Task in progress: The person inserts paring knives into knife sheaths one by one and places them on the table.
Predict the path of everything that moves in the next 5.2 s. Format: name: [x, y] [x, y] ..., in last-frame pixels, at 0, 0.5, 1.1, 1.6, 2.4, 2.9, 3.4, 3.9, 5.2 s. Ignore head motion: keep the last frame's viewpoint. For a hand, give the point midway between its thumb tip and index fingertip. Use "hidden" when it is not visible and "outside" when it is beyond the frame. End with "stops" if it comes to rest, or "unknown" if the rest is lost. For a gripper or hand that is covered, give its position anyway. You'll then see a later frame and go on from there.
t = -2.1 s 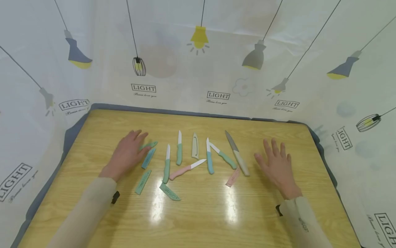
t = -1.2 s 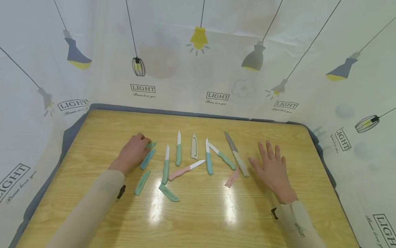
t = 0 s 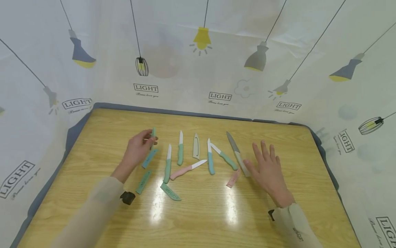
green knife sheath: [153, 138] [162, 141] [173, 151] [177, 154] [176, 156] [177, 156] [177, 155] [177, 153] [185, 151]
green-handled paring knife: [223, 154] [223, 154] [223, 154] [223, 154] [223, 154] [223, 154] [227, 152] [232, 152] [212, 170]
left hand: [157, 133] [167, 136] [177, 145] [179, 148] [178, 149] [179, 150] [179, 149] [180, 145] [187, 145]

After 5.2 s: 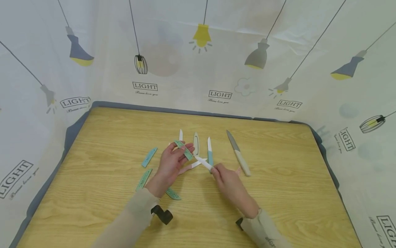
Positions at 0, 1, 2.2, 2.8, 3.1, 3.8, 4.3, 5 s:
green knife sheath: [184, 149] [186, 150] [188, 152] [188, 153] [189, 153] [192, 154] stops
green-handled paring knife: [212, 169] [208, 173] [205, 173] [203, 172] [203, 171] [202, 168] stops
left hand: [186, 143] [188, 143] [191, 145] [192, 146] [193, 146] [195, 147] [193, 144] [194, 147]
right hand: [212, 170] [207, 174] [203, 174] [202, 172] stops

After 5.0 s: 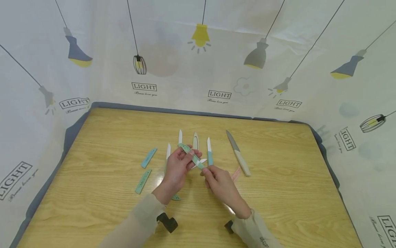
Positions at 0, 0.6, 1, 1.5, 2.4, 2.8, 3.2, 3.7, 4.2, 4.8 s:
green knife sheath: [192, 155] [189, 155] [191, 157] [215, 151] [254, 145] stops
green-handled paring knife: [201, 166] [199, 167] [201, 168] [223, 164] [257, 156] stops
left hand: [194, 148] [194, 149] [195, 150] [186, 147] [169, 146] [167, 146] [162, 144] [178, 137] [201, 135] [201, 139]
right hand: [203, 170] [201, 171] [202, 171] [222, 166] [255, 158] [256, 159] [255, 156] [257, 152] [256, 155] [253, 157]

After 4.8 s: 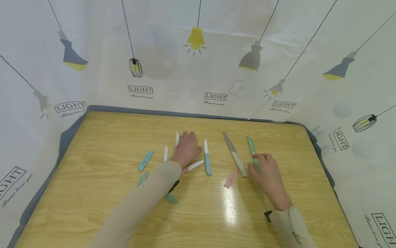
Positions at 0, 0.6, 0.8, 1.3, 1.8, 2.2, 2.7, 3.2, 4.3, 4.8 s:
cream knife sheath: [194, 145] [196, 143] [196, 143] [194, 142] [194, 144] [186, 147] [184, 152] [181, 155] [178, 154] [178, 152]
left hand: [198, 141] [195, 146] [197, 148] [196, 138] [195, 138] [189, 140] [186, 144] [183, 146] [180, 145] [180, 144]
right hand: [250, 158] [248, 159] [248, 159] [247, 159] [245, 159] [243, 158] [238, 151] [233, 152] [234, 158] [235, 158]

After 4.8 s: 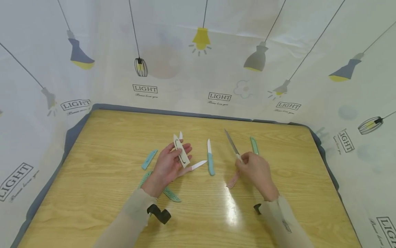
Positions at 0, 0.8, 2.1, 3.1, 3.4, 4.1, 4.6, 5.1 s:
cream knife sheath: [181, 152] [179, 148] [180, 145] [184, 147] [188, 148] [192, 150] stops
cream-handled steel knife: [238, 156] [230, 164] [214, 176] [215, 178] [214, 178] [212, 178] [210, 177] [209, 176]
left hand: [183, 143] [180, 140] [180, 138] [186, 138] [190, 140] [194, 142] [195, 142] [197, 143]
right hand: [239, 158] [228, 167] [215, 179] [214, 180] [213, 179] [210, 181] [210, 179] [208, 178]

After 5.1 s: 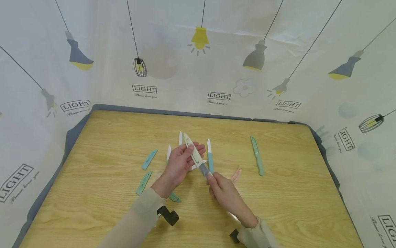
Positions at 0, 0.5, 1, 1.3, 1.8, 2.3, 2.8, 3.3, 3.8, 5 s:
cream knife sheath: [194, 151] [195, 151] [196, 152] [197, 153] [197, 153] [198, 153] [216, 146] [255, 141] [266, 143] [266, 144]
cream-handled steel knife: [209, 176] [208, 173] [207, 170] [207, 168] [208, 168] [209, 167] [225, 164] [261, 157] [270, 157] [269, 156]
left hand: [196, 143] [198, 143] [198, 144] [199, 145] [200, 145] [200, 145] [193, 145] [176, 143] [170, 143] [148, 139]
right hand: [208, 178] [207, 175] [206, 171] [205, 170] [206, 169] [211, 168] [225, 166] [257, 159] [268, 160] [271, 154]

